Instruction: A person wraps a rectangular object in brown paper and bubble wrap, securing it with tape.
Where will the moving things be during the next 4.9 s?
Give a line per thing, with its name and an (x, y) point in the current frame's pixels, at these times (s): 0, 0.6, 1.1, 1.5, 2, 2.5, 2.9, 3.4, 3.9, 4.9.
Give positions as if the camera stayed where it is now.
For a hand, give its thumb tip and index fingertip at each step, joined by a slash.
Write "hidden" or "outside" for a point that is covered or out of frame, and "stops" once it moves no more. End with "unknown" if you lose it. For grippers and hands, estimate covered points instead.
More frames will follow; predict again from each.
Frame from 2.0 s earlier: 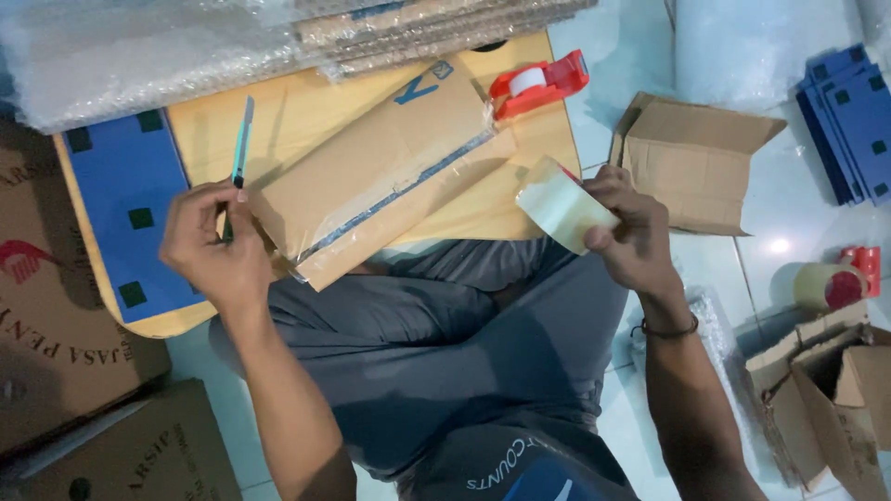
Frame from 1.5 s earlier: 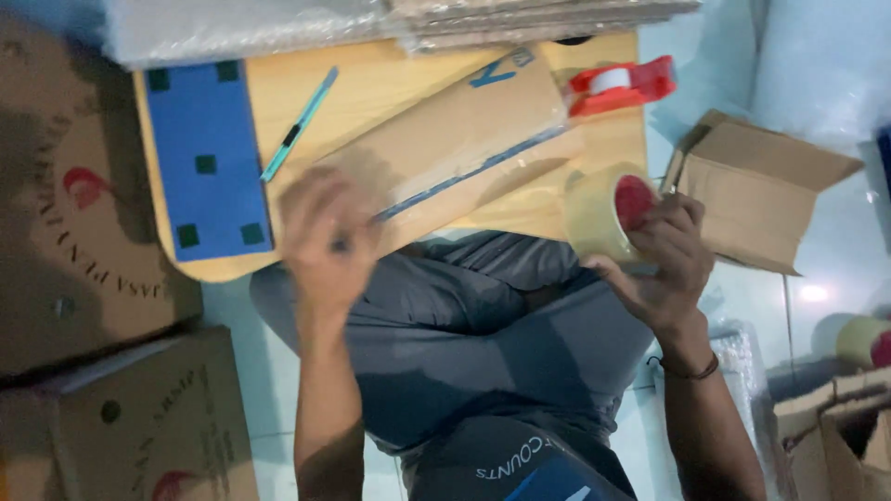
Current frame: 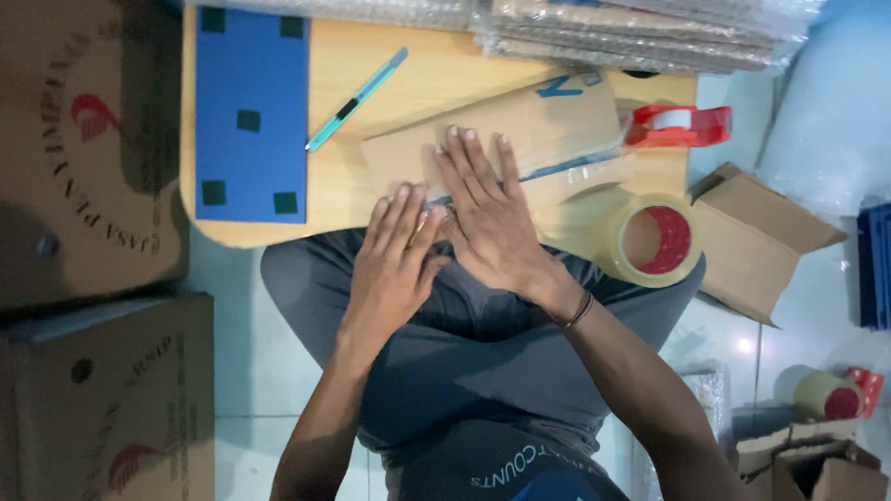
brown cardboard-wrapped package: (494, 150) (468, 155) (465, 157) (448, 154) (450, 155) (449, 152) (448, 157) (435, 154) (438, 148) (458, 136)
red tape dispenser: (678, 127) (678, 127) (678, 127) (678, 127) (678, 127) (678, 127) (732, 109) (818, 34) stops
left hand: (453, 252)/(442, 203) (373, 245)/(390, 187) (473, 251)/(463, 186) (498, 221)/(491, 161) (499, 222)/(489, 162) (511, 217)/(488, 163) (543, 199)/(542, 148) (543, 195)/(539, 144) (551, 203)/(537, 126) (568, 184)/(546, 120)
right hand: (439, 202)/(438, 144) (494, 203)/(499, 154) (557, 178)/(593, 142) (593, 148)/(595, 127) (587, 158)/(588, 148) (585, 151)/(583, 145) (578, 156)/(618, 121) (555, 162)/(568, 155) (552, 157)/(570, 153) (600, 112)/(581, 131)

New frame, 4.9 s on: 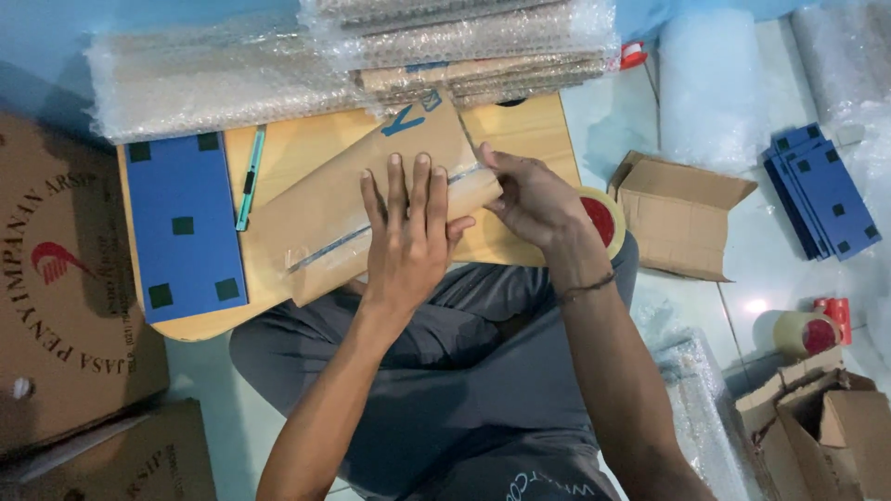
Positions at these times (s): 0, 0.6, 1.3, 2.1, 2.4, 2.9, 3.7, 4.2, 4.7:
brown cardboard-wrapped package: (373, 196) (398, 188) (434, 215) (425, 209) (390, 211) (391, 200) (381, 194) (381, 194) (365, 200)
left hand: (474, 214)/(439, 166) (473, 256)/(433, 185) (472, 233)/(494, 212) (402, 242)/(409, 209) (394, 253)/(399, 213) (423, 254)/(402, 215) (427, 254)/(405, 223) (412, 276)/(408, 268) (425, 274)/(376, 202)
right hand: (485, 149)/(477, 167) (482, 200)/(478, 214) (549, 223)/(506, 210) (528, 228)/(529, 215) (605, 268)/(593, 232) (740, 278)/(750, 275) (676, 335)/(694, 327) (698, 241)/(693, 230) (447, 256)/(465, 203)

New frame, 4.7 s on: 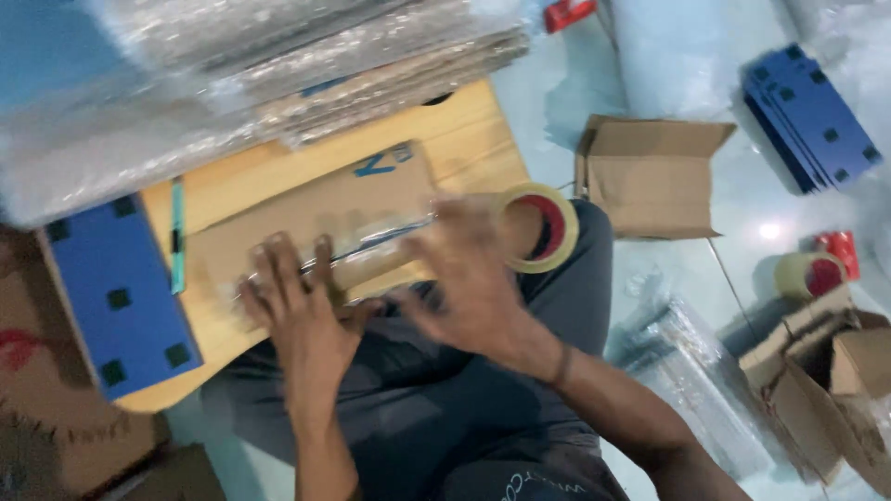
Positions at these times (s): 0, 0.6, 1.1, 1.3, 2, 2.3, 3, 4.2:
brown cardboard-wrapped package: (320, 234) (344, 234) (332, 238) (335, 237) (344, 238) (351, 239) (357, 241) (360, 235)
left hand: (387, 304)/(324, 241) (345, 301)/(307, 260) (316, 298)/(298, 272) (324, 308)/(290, 276) (369, 301)/(319, 258) (374, 304)/(327, 260) (262, 318)/(240, 301) (227, 282)/(220, 273)
right hand: (396, 291)/(405, 237) (343, 266)/(328, 214) (347, 264)/(328, 207) (351, 263)/(334, 205) (347, 270)/(333, 216) (347, 272)/(336, 218) (350, 273)/(341, 216) (351, 268)/(345, 212)

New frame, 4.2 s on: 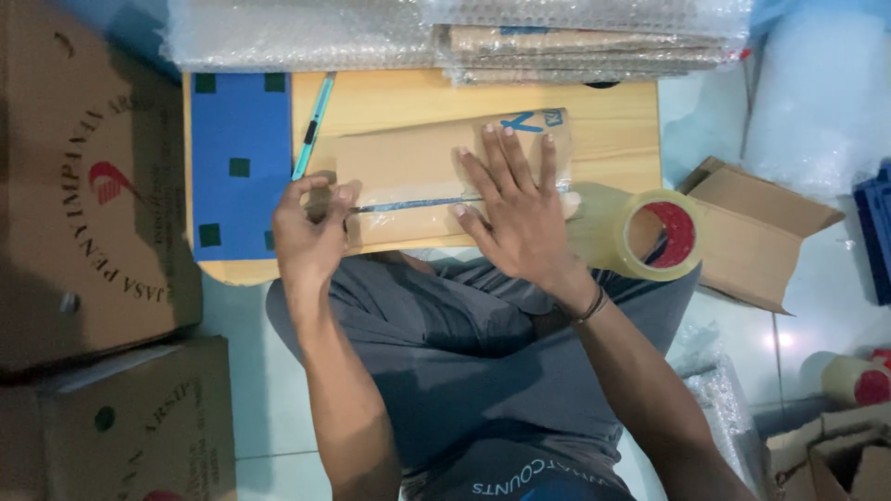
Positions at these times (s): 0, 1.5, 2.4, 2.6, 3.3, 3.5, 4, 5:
brown cardboard-wrapped package: (454, 181) (453, 180) (440, 177) (439, 175) (436, 171) (441, 174) (439, 164) (433, 167)
clear packing tape roll with red core: (656, 234) (656, 234) (656, 234) (656, 234) (656, 234) (656, 234) (656, 234) (632, 183)
left hand: (332, 187)/(320, 178) (324, 186)/(346, 218) (340, 192)/(335, 206) (342, 187)/(336, 200) (324, 180)/(331, 204) (339, 191)/(305, 184) (458, 197)/(427, 161) (456, 208)/(421, 167)
right hand: (453, 207)/(459, 150) (452, 206)/(458, 150) (450, 202)/(454, 142) (451, 202)/(457, 140) (458, 201)/(463, 137) (458, 203)/(467, 139) (585, 238)/(643, 207) (597, 230)/(699, 167)

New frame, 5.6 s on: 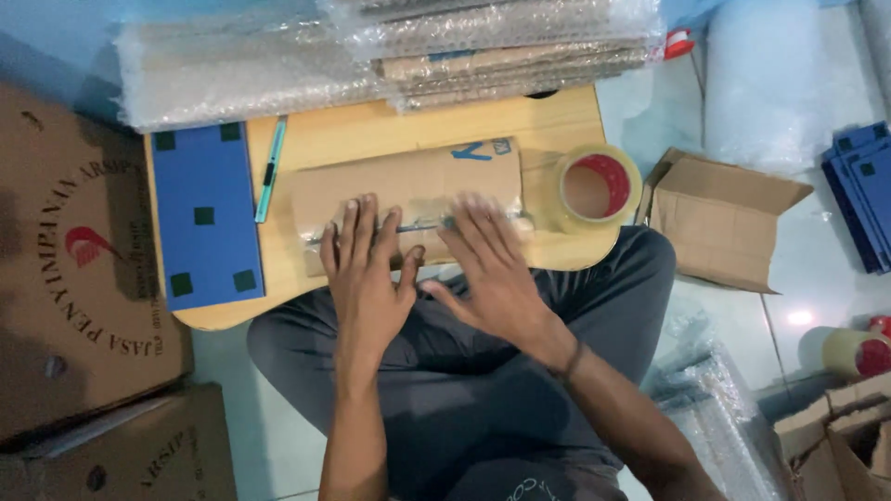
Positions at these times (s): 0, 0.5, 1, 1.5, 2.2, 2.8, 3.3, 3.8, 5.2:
left hand: (419, 247)/(397, 208) (432, 223)/(411, 179) (400, 226)/(380, 179) (348, 247)/(329, 213) (323, 248)/(312, 282) (351, 260)/(315, 273) (335, 264)/(311, 268) (326, 266)/(308, 268) (297, 241)/(282, 247)
right hand: (422, 283)/(436, 227) (412, 268)/(417, 197) (411, 272)/(416, 202) (448, 272)/(450, 227) (377, 242)/(402, 235) (361, 237)/(397, 232) stops

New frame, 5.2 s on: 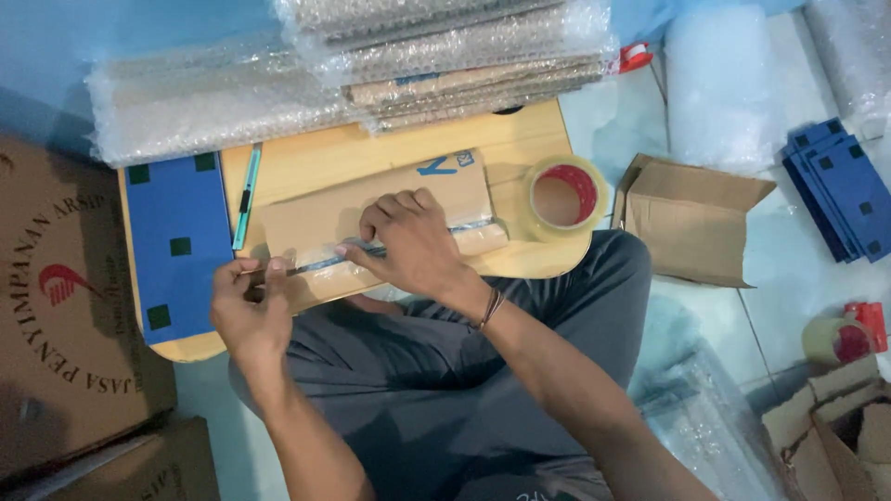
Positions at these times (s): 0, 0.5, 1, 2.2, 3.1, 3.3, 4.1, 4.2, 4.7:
left hand: (270, 256)/(255, 263) (274, 268)/(264, 263) (289, 260)/(266, 259) (435, 282)/(431, 245) (341, 289)/(334, 280) (312, 299)/(306, 292) (347, 286)/(320, 279) (365, 283)/(337, 276) (419, 266)/(390, 257)
right hand: (337, 247)/(373, 238) (388, 249)/(395, 232) (474, 234)/(480, 209) (446, 276)/(446, 223) (446, 285)/(446, 227) (448, 286)/(449, 226) stops

